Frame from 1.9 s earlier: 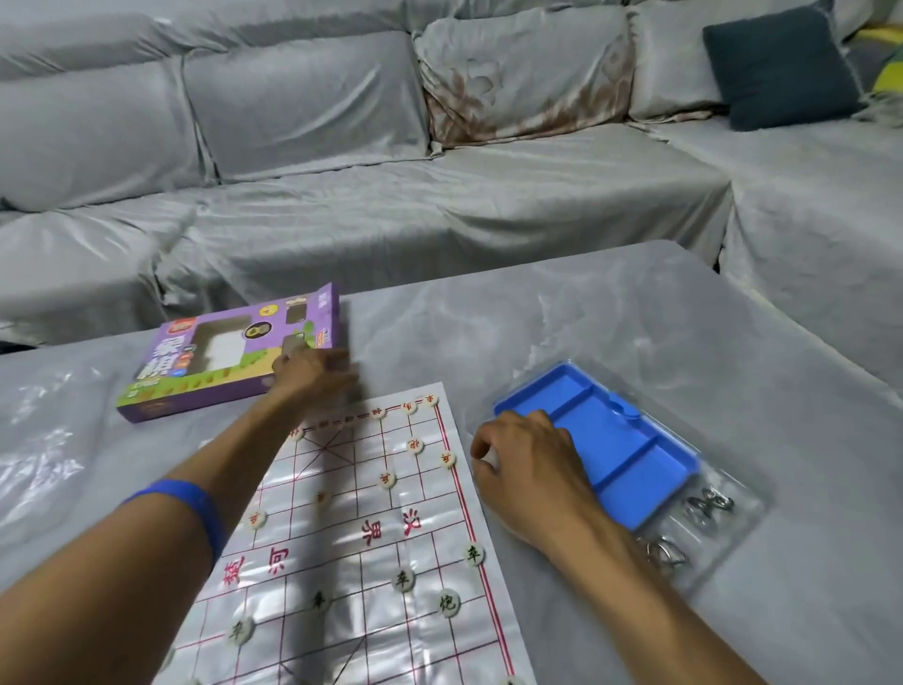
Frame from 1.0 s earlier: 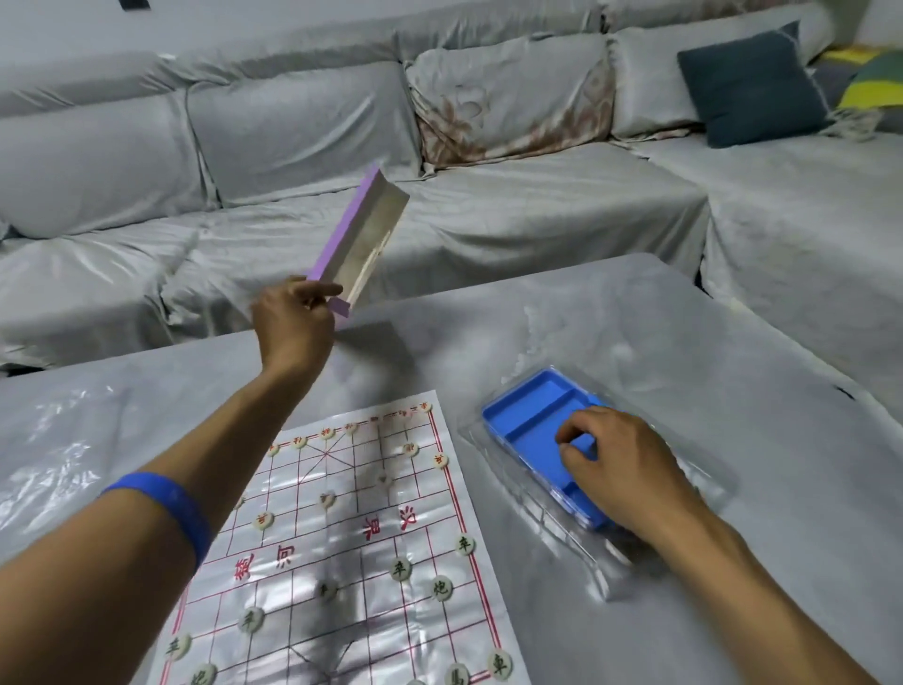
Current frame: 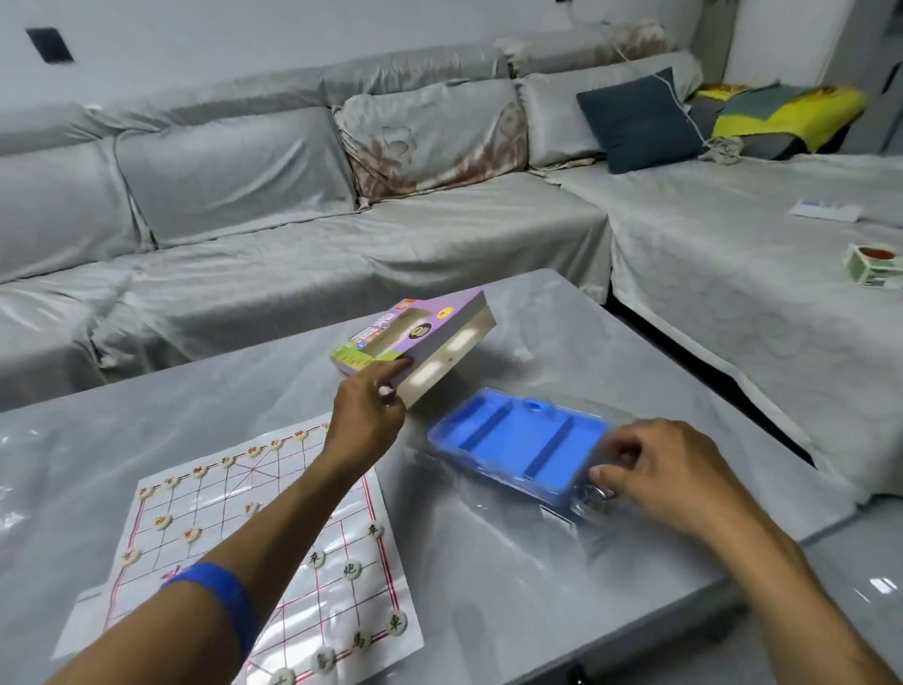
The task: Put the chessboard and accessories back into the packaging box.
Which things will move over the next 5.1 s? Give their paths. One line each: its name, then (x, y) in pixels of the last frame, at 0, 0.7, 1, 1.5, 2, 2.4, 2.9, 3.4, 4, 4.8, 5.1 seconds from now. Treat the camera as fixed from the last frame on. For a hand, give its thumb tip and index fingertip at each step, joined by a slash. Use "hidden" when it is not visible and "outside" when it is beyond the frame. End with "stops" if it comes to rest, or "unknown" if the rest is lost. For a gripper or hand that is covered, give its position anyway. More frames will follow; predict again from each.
purple chess packaging box: (415, 343) (437, 387) (433, 393) (452, 399) (493, 420) (490, 427) (481, 432) (458, 425) (455, 404) stops
clear plastic insert with blue tray and metal rings: (522, 452) (563, 503) (562, 500) (564, 503) (521, 471) (514, 473) (476, 422) (442, 407) hidden hidden hidden
left hand: (392, 399)/(410, 359) (420, 467)/(447, 425) (415, 471)/(440, 423) (443, 487)/(470, 440) (468, 519)/(503, 475) (466, 518)/(498, 490) (445, 529)/(484, 496) (404, 476)/(406, 457) (399, 449)/(384, 398) (395, 443)/(385, 403) (398, 443)/(389, 406)
right hand: (591, 474)/(604, 466) (647, 549)/(659, 526) (640, 544)/(660, 531) (609, 537)/(643, 536) (552, 539)/(532, 510) (551, 533)/(542, 526) (601, 472)/(585, 459) (545, 445)/(532, 412) (536, 398)/(532, 374) (528, 406)/(529, 378) (517, 418)/(530, 368)

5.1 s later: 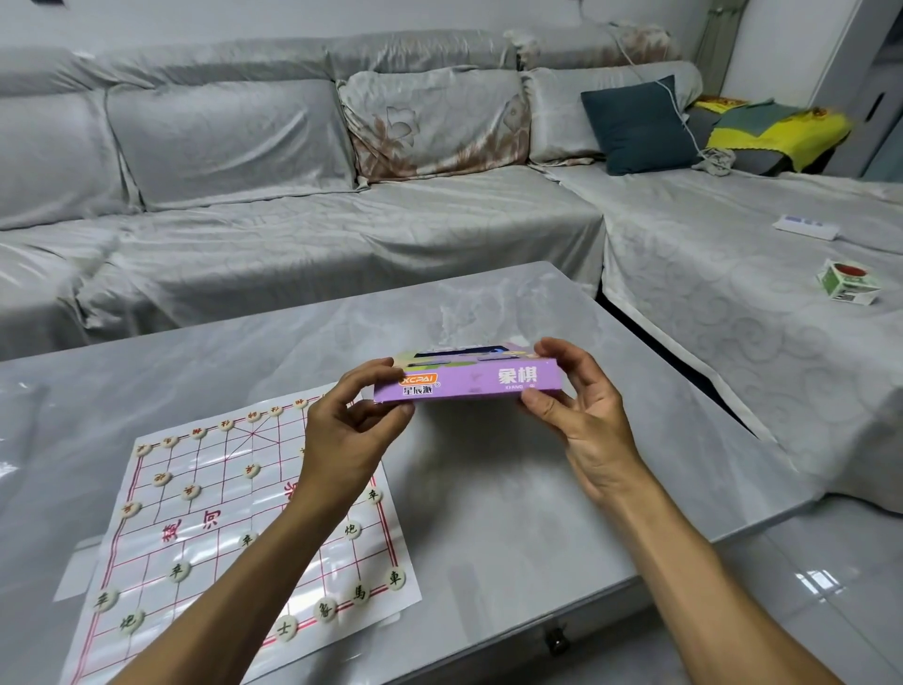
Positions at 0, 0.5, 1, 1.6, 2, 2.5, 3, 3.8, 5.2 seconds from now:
purple chess packaging box: (468, 373) (466, 363) (453, 356) (484, 380) (516, 405) (533, 426) (528, 418) (517, 366) (501, 282)
clear plastic insert with blue tray and metal rings: hidden hidden hidden (470, 356) (505, 384) (521, 407) (517, 404) (504, 356) (483, 274)
left hand: (411, 410)/(405, 375) (405, 391)/(402, 370) (391, 375)/(392, 358) (443, 423)/(434, 384) (515, 514)/(535, 469) (477, 479)/(487, 446) (466, 467)/(467, 438) (465, 451)/(440, 373) (424, 410)/(425, 344)
right hand: (524, 394)/(538, 348) (523, 382)/(536, 371) (513, 381)/(514, 371) (537, 394)/(558, 356) (563, 422)/(609, 411) (613, 425)/(624, 423) (603, 422)/(622, 409) (466, 425)/(506, 398) (469, 324)/(499, 297)

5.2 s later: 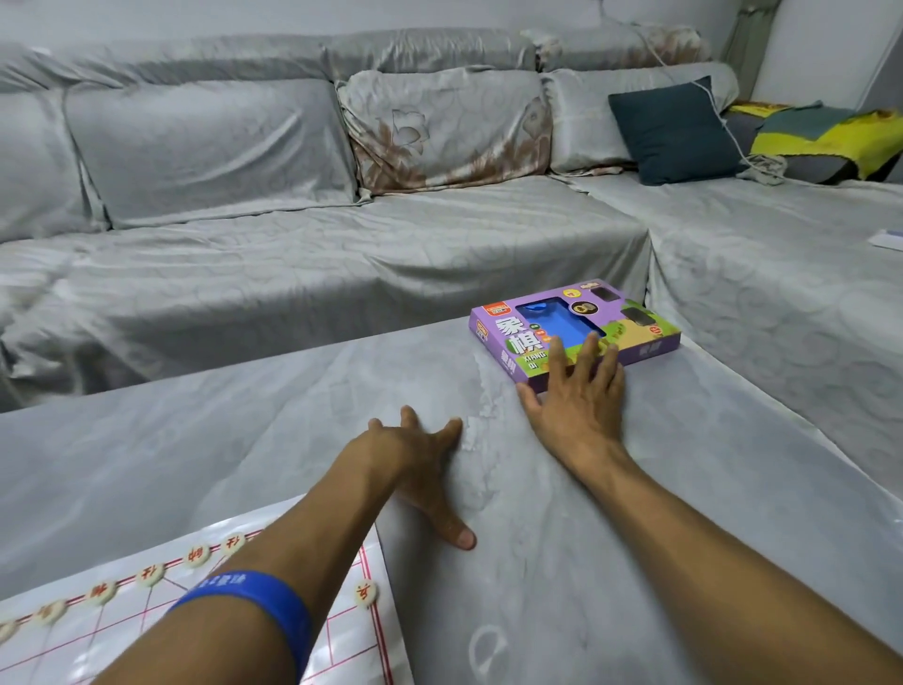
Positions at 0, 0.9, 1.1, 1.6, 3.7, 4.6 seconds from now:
purple chess packaging box: (573, 328) (491, 412) (491, 412) hidden hidden hidden
clear plastic insert with blue tray and metal rings: (560, 322) (521, 366) (521, 366) hidden hidden hidden
left hand: (473, 542)/(463, 418) outside outside outside unknown
right hand: (523, 385)/(563, 345) outside outside outside unknown

